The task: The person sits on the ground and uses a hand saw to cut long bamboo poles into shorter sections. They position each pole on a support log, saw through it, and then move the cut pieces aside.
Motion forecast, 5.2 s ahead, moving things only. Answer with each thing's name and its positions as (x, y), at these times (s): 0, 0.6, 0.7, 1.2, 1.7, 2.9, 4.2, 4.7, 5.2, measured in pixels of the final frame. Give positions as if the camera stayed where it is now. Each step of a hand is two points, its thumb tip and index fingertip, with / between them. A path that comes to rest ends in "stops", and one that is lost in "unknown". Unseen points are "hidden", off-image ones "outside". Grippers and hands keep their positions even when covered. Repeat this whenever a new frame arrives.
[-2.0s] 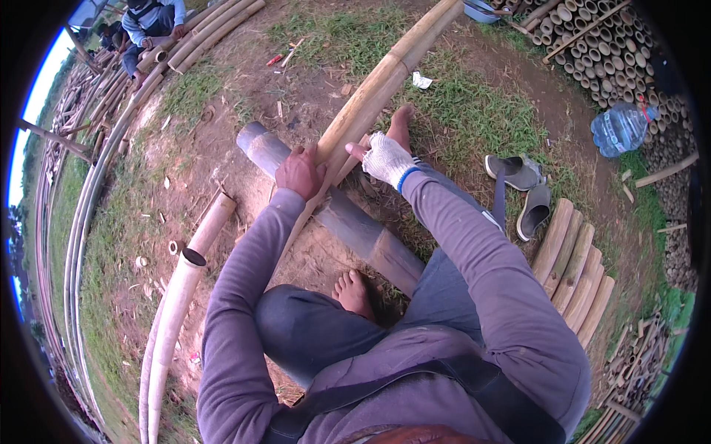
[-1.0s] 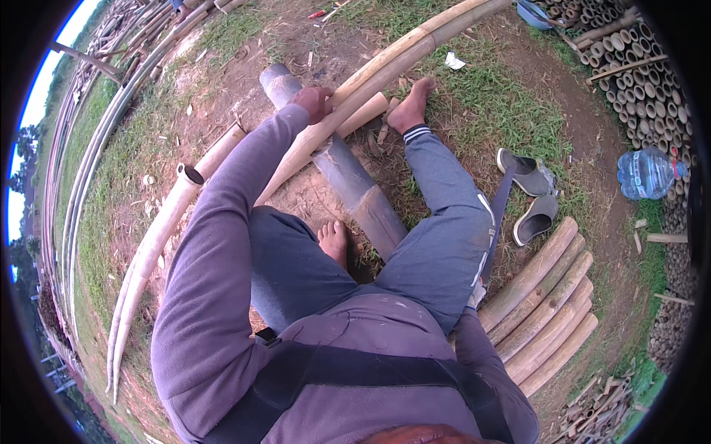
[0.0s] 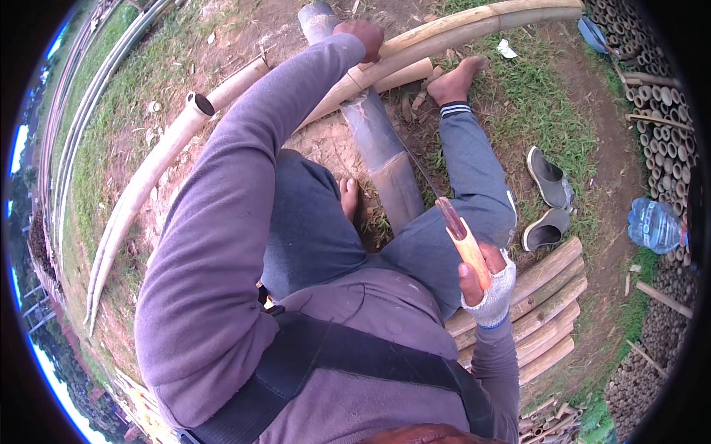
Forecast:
long pale bamboo pole: (347, 87) (351, 85) (334, 93) (346, 91) (301, 106) (334, 86) (306, 107) (306, 112) (301, 115)
hand saw with orange handle: (441, 200) (409, 144) (404, 157) (409, 152) (418, 139) (568, 268) (343, 155) (323, 153) (319, 152)
thin bamboo measuring strip: (472, 16) (480, 20) (456, 12) (461, 13) (470, 15) (572, 180) (515, 195) stops
left hand: (377, 60)/(372, 43) (374, 61)/(370, 46) (369, 62)/(362, 47) (372, 61)/(369, 48) (401, 49)/(402, 45) (526, 183)/(519, 165) (264, 152)/(256, 135) (268, 159)/(260, 139) (267, 158)/(259, 141)
right hand: (462, 264)/(471, 246) (418, 206)/(426, 194) (423, 218)/(431, 207) (430, 207)/(437, 198) (445, 198)/(448, 191) (540, 335)/(540, 320) (394, 220)/(402, 205) (377, 206)/(387, 195) (366, 198)/(381, 166)

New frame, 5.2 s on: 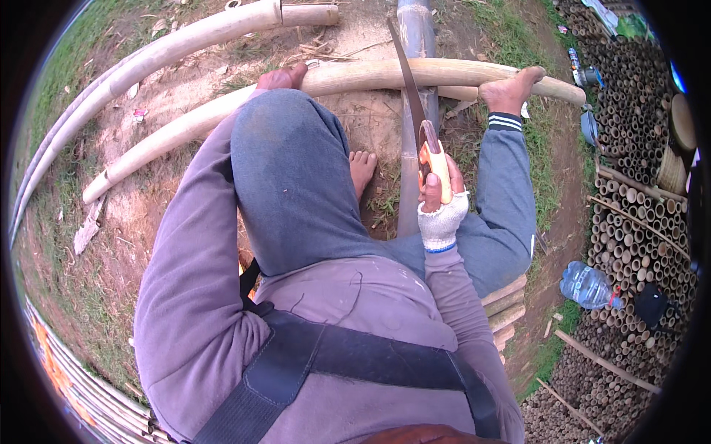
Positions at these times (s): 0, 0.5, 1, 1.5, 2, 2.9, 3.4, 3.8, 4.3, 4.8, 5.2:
hand saw with orange handle: (420, 117) (423, 124) (415, 115) (423, 135) (424, 146) (414, 98) (416, 75) (416, 87) (410, 108) (415, 133) (420, 149)
left hand: (302, 97)/(302, 77) (304, 81)/(299, 82) (294, 103)/(295, 78) (295, 106)/(294, 80) (293, 105)/(292, 79) (303, 100)/(300, 78) (300, 100)/(300, 79) (302, 101)/(305, 79) (297, 101)/(298, 80) stops
right hand: (430, 175)/(446, 155) (429, 186)/(442, 167) (423, 167)/(438, 148) (424, 193)/(443, 173) (428, 205)/(444, 184) (423, 154)/(437, 136) (425, 129)/(438, 111) (429, 146)/(440, 130) (426, 171)/(439, 151) (421, 190)/(437, 170) (421, 207)/(438, 187)

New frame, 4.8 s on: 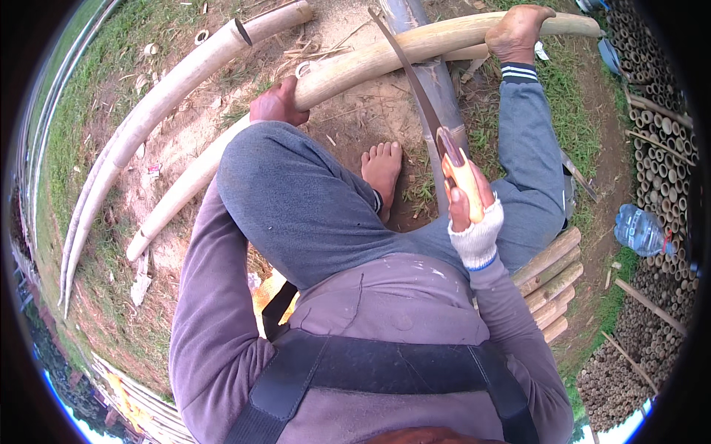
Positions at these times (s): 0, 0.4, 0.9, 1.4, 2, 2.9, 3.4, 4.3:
hand saw with orange handle: (433, 120) (442, 137) (437, 125) (433, 107) (453, 146) (415, 84) (411, 74) (411, 48)
right hand: (452, 184)/(467, 156) (456, 202)/(471, 176) (457, 188)/(474, 160) (449, 169)/(463, 143) (471, 211)/(482, 182) (455, 144)/(468, 144) (457, 141)/(469, 143) (431, 102)/(445, 103)

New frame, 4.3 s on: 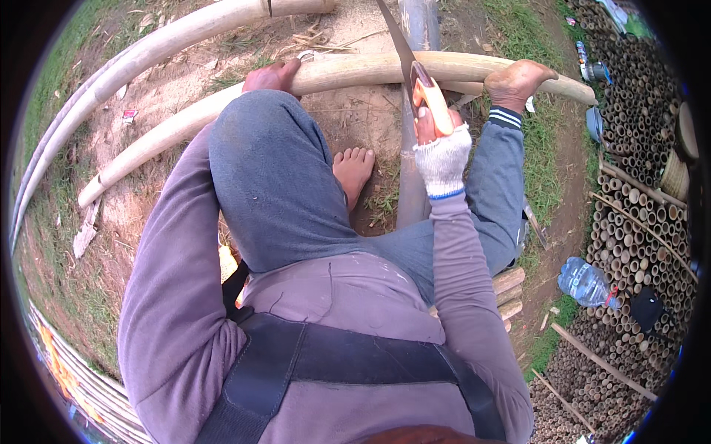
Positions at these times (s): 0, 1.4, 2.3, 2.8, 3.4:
hand saw with orange handle: (409, 64) (422, 155) (400, 52) (403, 54) (407, 59)
right hand: (413, 117)/(425, 120) (431, 221)/(437, 219) (410, 102)/(421, 108) (411, 101)/(422, 107) (416, 110)/(426, 115)

